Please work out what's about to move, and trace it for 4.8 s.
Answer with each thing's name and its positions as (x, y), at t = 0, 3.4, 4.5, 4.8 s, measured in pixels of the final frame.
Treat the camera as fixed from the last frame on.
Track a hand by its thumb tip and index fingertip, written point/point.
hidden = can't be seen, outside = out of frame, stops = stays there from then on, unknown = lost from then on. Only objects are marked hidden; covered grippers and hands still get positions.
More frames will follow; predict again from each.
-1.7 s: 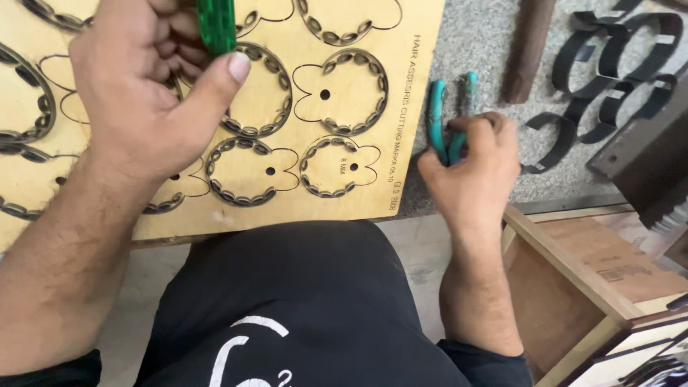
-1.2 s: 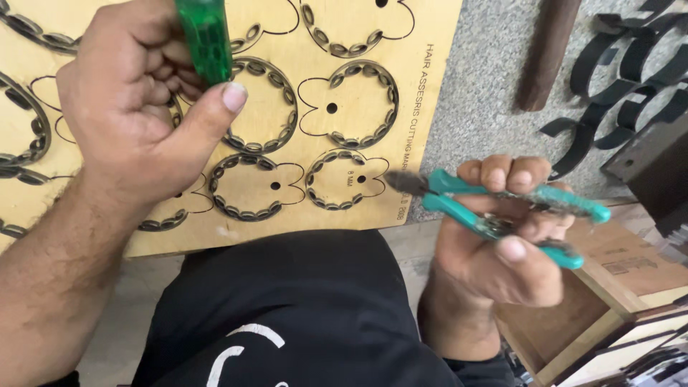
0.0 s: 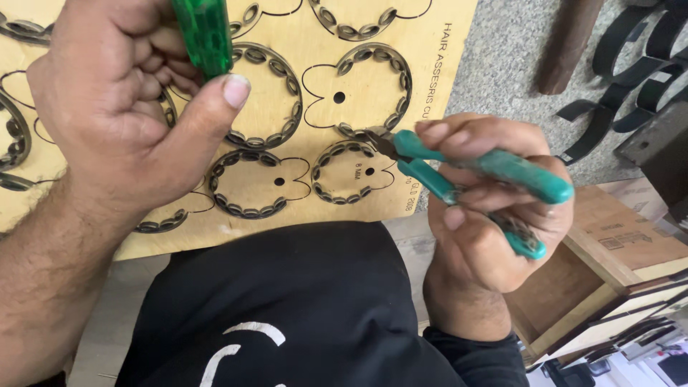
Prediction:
teal-handled cutting pliers: (451, 177) (445, 169) (411, 217) (424, 197)
green-handled screwdriver: (204, 38) hidden (236, 144) (239, 140)
left hand: (220, 77)/(186, 23) (239, 156)/(239, 158) (237, 158)/(237, 152) (243, 152)/(234, 148)
right hand: (460, 214)/(478, 213) (522, 142)/(545, 31) (453, 134)/(454, 149) (475, 130)/(519, 109)

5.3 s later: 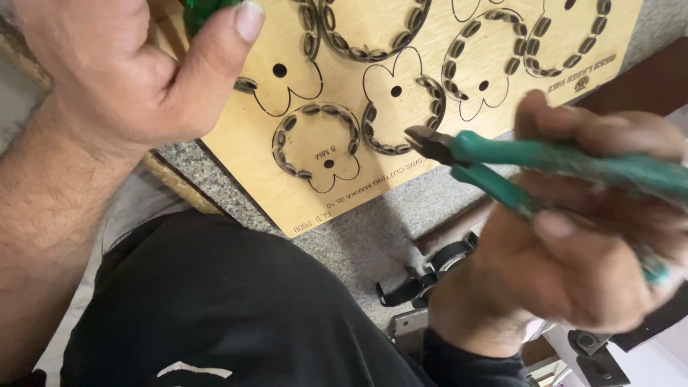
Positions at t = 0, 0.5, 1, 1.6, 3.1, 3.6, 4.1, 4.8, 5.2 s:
teal-handled cutting pliers: (521, 177) (471, 169) (454, 175) (475, 224) (457, 193) stops
green-handled screwdriver: (204, 13) (196, 15) (197, 16) outside (416, 215) stops
left hand: (202, 36)/(187, 18) (206, 33)/(193, 17) (204, 28)/(201, 8) (174, 7)/outside (290, 140)/(298, 111) (296, 127)/(289, 83) (318, 103)/(320, 64) (280, 118)/(286, 105) (252, 115)/(264, 104)
right hand: (566, 205)/(648, 136) (483, 198)/(602, 155) (458, 191)/(517, 182) (490, 222)/(523, 184) outside outside outside (320, 211)/(348, 206) (316, 227)/(338, 225)

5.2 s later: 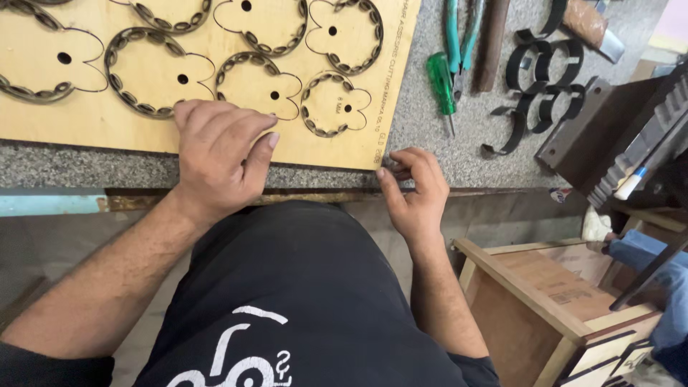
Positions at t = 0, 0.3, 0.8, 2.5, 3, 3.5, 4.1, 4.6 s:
curved steel blade strip: (553, 19) (554, 15) (556, 7) (323, 85) (311, 90) (309, 84) (325, 75) (324, 72)
brown wooden block: hidden hidden hidden hidden hidden outside (447, 112) (450, 113)
left hand: (273, 134)/(270, 122) (279, 134)/(279, 122) (321, 140)/(319, 130) (306, 105)/(299, 88) (298, 103)/(291, 88) (293, 99)/(285, 89) (296, 94)/(291, 103) (303, 93)/(296, 96)
right hand: (382, 168)/(395, 154) (407, 163)/(419, 151) (552, 17)/outside (473, 72)/(470, 64) unknown

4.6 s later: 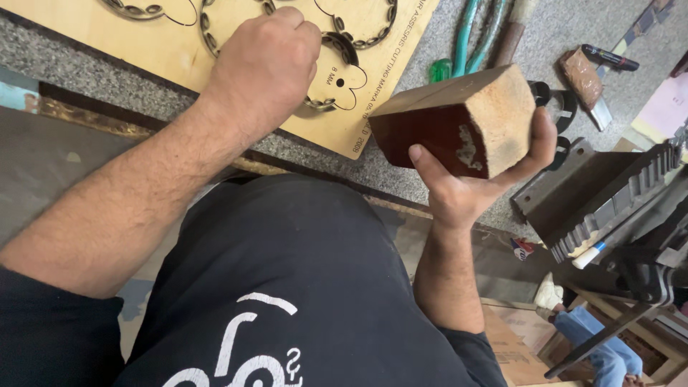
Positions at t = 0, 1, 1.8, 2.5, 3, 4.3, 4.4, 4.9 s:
curved steel blade strip: (338, 43) (313, 30) (291, 28) (292, 34) (276, 45) (202, 69) (187, 85) (173, 101)
brown wooden block: (457, 124) (445, 64) (416, 30) (416, 11) (459, 5) outside outside (287, 18)
left hand: (310, 55)/(301, 56) (299, 59)/(300, 55) (298, 54)/(292, 55) (279, 57)/(275, 66) (279, 57)/(275, 66) (285, 120)/(283, 111) (280, 124)/(286, 113) (280, 119)/(283, 112)
right hand: (422, 149)/(542, 124) (394, 102)/(544, 72) (374, 89)/(508, 23) (382, 68)/outside (351, 51)/outside (349, 53)/outside (330, 54)/outside (298, 76)/outside

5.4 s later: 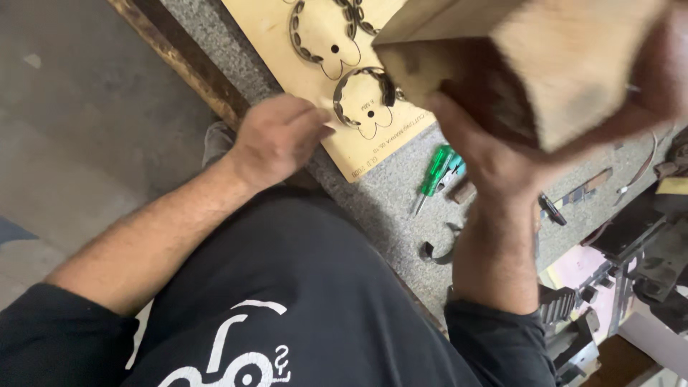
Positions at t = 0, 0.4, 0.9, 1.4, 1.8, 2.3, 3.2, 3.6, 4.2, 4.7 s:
brown wooden block: (516, 67) (509, 81) (533, 93) (427, 53) (377, 59) (370, 49) (349, 55) (446, 76) (467, 93) (476, 121)
left hand: (331, 133)/(325, 119) (324, 125)/(313, 117) (322, 122)/(308, 117) (332, 141)/(339, 112) (320, 141)/(336, 104) (331, 146)/(333, 102) (336, 152)/(328, 100) (333, 148)/(333, 95) (335, 141)/(334, 85) (307, 111)/(315, 86)
right hand: (440, 103)/(620, 82) (402, 100)/(520, 80) (404, 108)/(500, 57) (404, 95)/(528, 44) (351, 84)/outside (354, 86)/(437, 28) (343, 106)/(411, 39) (408, 116)/(531, 75) (407, 132)/(557, 103) (416, 145)/(486, 94)

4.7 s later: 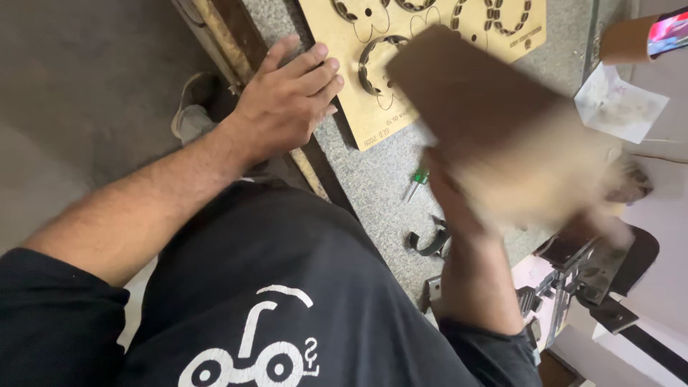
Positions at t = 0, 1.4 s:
brown wooden block: (505, 129) (584, 135)
right hand: (443, 146)/(518, 106) (441, 146)/(550, 127)

